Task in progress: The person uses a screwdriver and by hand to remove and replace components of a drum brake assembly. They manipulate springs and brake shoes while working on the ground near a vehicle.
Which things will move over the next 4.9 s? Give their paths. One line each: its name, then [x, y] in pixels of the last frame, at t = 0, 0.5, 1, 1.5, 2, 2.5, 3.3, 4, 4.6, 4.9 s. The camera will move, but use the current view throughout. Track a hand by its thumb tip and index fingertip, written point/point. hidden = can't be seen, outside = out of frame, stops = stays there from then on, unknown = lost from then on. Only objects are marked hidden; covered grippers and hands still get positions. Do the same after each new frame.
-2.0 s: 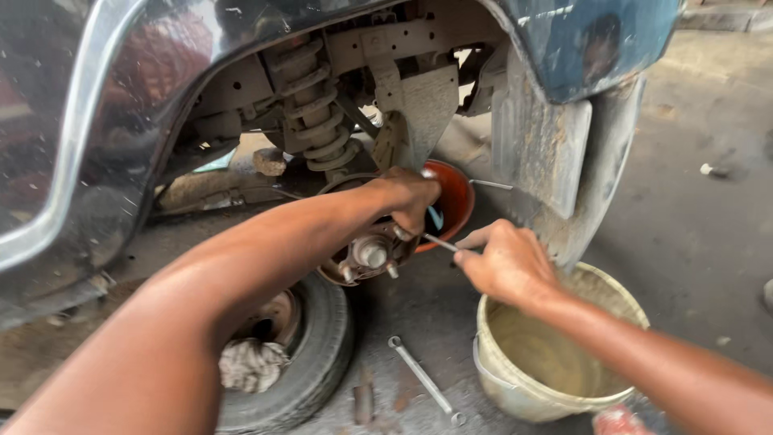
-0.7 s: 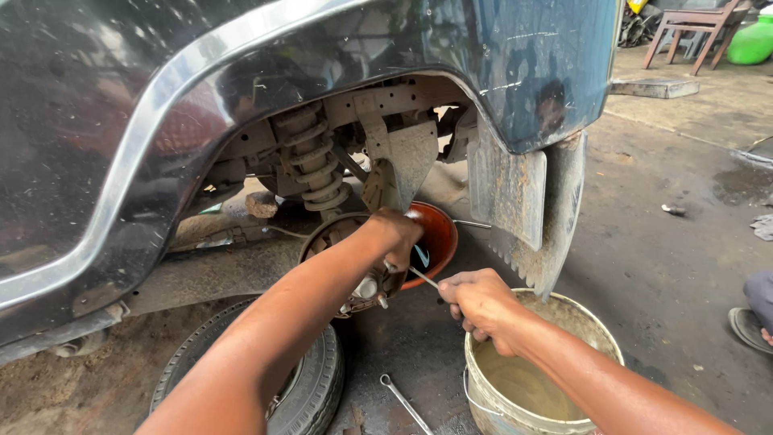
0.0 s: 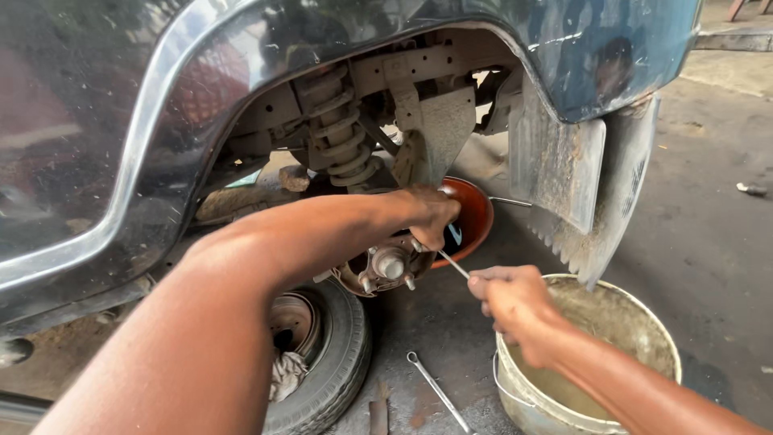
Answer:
green-handled screwdriver: [469, 277] [466, 272] [480, 274] [490, 275] [487, 271] [476, 271] [471, 264] [462, 255] [463, 254] [465, 274]
left hand: [433, 245]/[433, 231] [440, 241]/[440, 230] [430, 234]/[430, 228] [428, 246]/[431, 197] [504, 298]/[478, 304] [441, 262]/[447, 285] [423, 249]/[432, 255] [421, 239]/[415, 219] [425, 236]/[415, 224] [423, 242]/[418, 231]
right hand: [473, 283]/[469, 283] [472, 278]/[468, 279] [485, 280]/[481, 287] [503, 275]/[492, 277] [498, 269]/[487, 273] [487, 271]/[479, 277] [478, 265]/[476, 268] [464, 262]/[462, 259] [462, 264]/[458, 263] [463, 275]/[464, 264]

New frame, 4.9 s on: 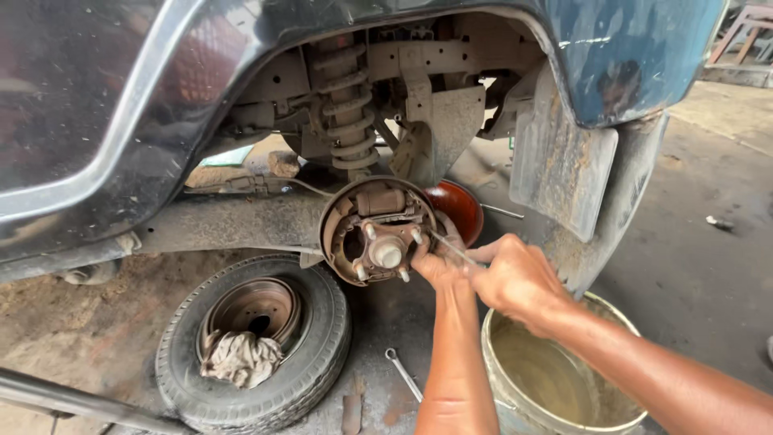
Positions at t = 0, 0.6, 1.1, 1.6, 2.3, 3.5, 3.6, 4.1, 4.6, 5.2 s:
green-handled screwdriver: [471, 262] [473, 246] [466, 253] [464, 251] [481, 259] [487, 274] [486, 273] [473, 296] [483, 297] [445, 311]
left hand: [424, 231]/[419, 220] [423, 228]/[423, 215] [422, 230]/[425, 215] [421, 229]/[429, 217] [423, 227]/[427, 214] [421, 262]/[383, 271] [422, 261]/[387, 265] [418, 261]/[401, 261] [416, 267]/[408, 265] [340, 285]/[322, 282]
right hand: [470, 262]/[469, 253] [480, 256]/[474, 250] [471, 269]/[473, 256] [481, 281]/[483, 271] [491, 282]/[488, 262] [491, 295]/[491, 273] [493, 295]/[491, 273] [480, 314]/[480, 294] [491, 315]/[491, 295] [451, 323]/[452, 320]

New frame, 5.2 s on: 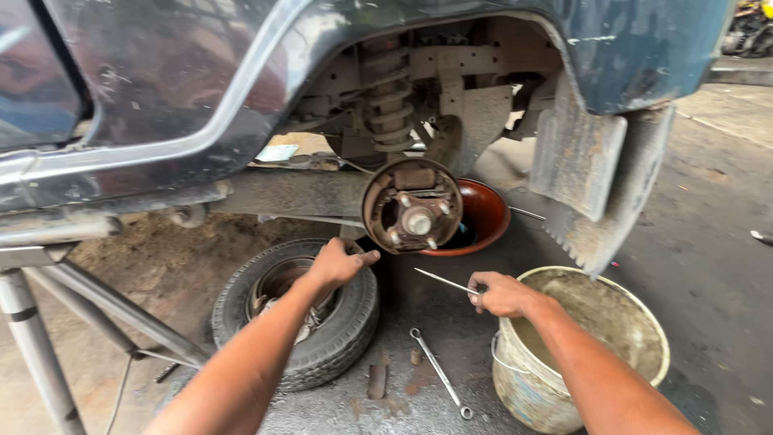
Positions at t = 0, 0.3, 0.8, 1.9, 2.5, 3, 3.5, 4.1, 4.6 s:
green-handled screwdriver: [466, 289] [436, 277] [415, 286] [404, 286] [460, 294] [409, 294] [406, 293] [431, 281] [437, 300]
left hand: [376, 257]/[359, 255] [372, 249]/[345, 233] [375, 237]/[354, 223] [358, 243]/[358, 242] [379, 239]/[360, 226] [376, 240]/[362, 239] [378, 238]/[362, 239] [379, 246]/[355, 222] [385, 249]/[363, 238]
right hand: [472, 300]/[473, 298] [441, 287]/[444, 283] [406, 296]/[409, 292] [400, 302]/[401, 294] [460, 316]/[462, 308] [396, 306]/[398, 301] [393, 304]/[400, 293] [427, 288]/[427, 281] [430, 304]/[433, 303]

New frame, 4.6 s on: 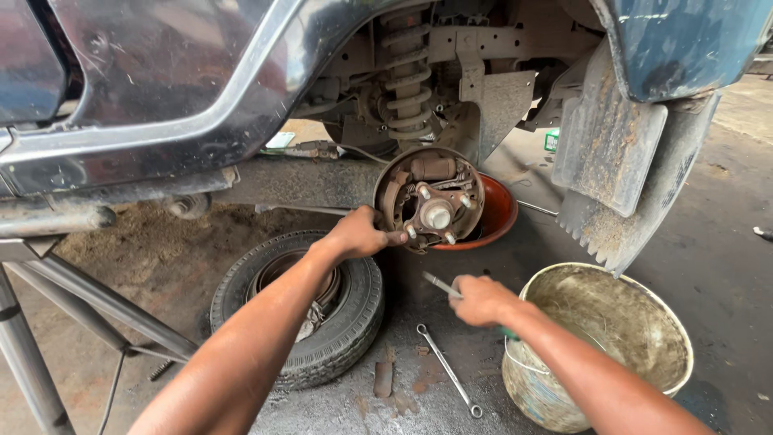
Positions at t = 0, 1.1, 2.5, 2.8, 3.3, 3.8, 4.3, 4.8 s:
green-handled screwdriver: [459, 296] [443, 267] [475, 291] [499, 270] [500, 246] [487, 258] [476, 276] [489, 254]
left hand: [406, 241]/[381, 229] [405, 240]/[384, 230] [404, 235]/[386, 232] [418, 259]/[393, 250] [424, 255]/[419, 252] [424, 256]/[421, 252] [421, 258]/[420, 252] [428, 267]/[425, 257]
right hand: [452, 300]/[454, 299] [454, 278]/[452, 281] [477, 303]/[462, 279] [498, 276]/[497, 269] [503, 249]/[501, 244] [486, 260]/[483, 267] [470, 267]/[464, 277] [486, 256]/[490, 267]

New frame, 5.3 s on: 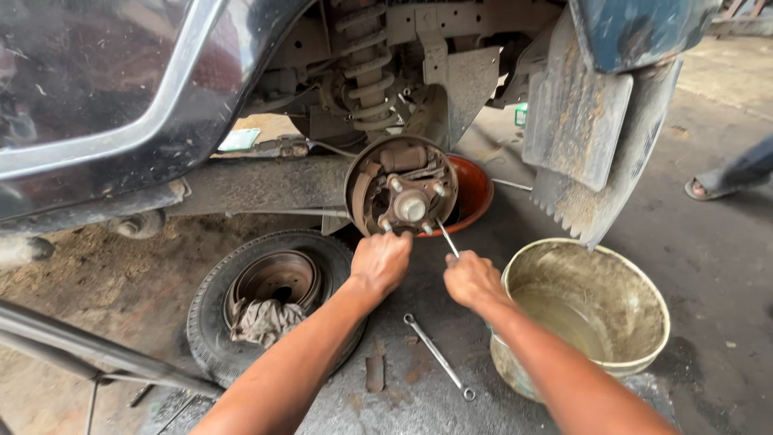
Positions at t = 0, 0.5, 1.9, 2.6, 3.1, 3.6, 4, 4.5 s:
green-handled screwdriver: [458, 256] [469, 236] [468, 242] [467, 235] [452, 259] [453, 274] [460, 254] [464, 240]
left hand: [398, 254]/[398, 249] [404, 259]/[402, 246] [408, 250]/[410, 241] [407, 239]/[410, 235] [408, 241]/[406, 240] [402, 248]/[402, 246] [407, 244]/[409, 240] [409, 243]/[407, 242]
right hand: [449, 253]/[458, 264] [471, 238]/[474, 234] [463, 245]/[461, 232] [461, 234]/[462, 238] [446, 255]/[451, 241] [448, 277]/[454, 266] [458, 256]/[460, 255] [460, 237]/[472, 251]

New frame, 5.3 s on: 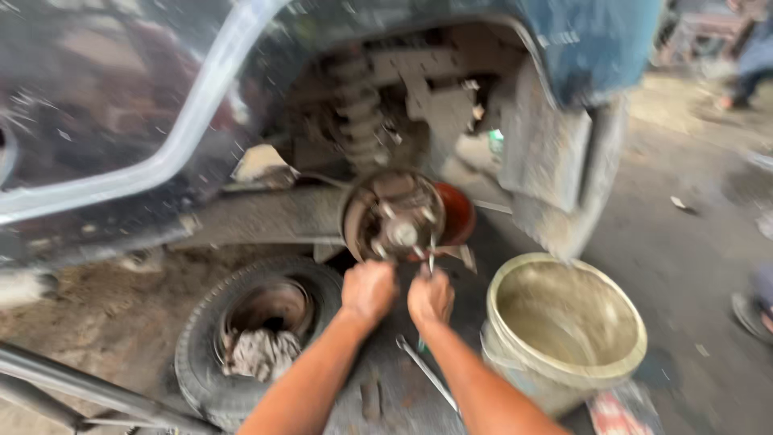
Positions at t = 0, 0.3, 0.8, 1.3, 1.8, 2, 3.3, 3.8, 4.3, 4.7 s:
green-handled screwdriver: [430, 275] [439, 298] [477, 304] [430, 238] [421, 237] [419, 233] [401, 265] [405, 258] [393, 261] [394, 260]
left hand: [395, 277]/[393, 272] [400, 269]/[388, 269] [371, 251]/[355, 251] [364, 238]/[336, 227] [365, 234]/[326, 218] [361, 230]/[325, 224] [376, 225]/[342, 212] [377, 227]/[341, 218] stops
right hand: [426, 263]/[427, 273] [430, 296]/[438, 301] [489, 314]/[472, 315] [431, 247]/[433, 250] [423, 242]/[428, 258] [418, 235]/[421, 245] [400, 278]/[401, 272] [402, 269]/[416, 286] [390, 270]/[400, 280] [390, 267]/[396, 274]

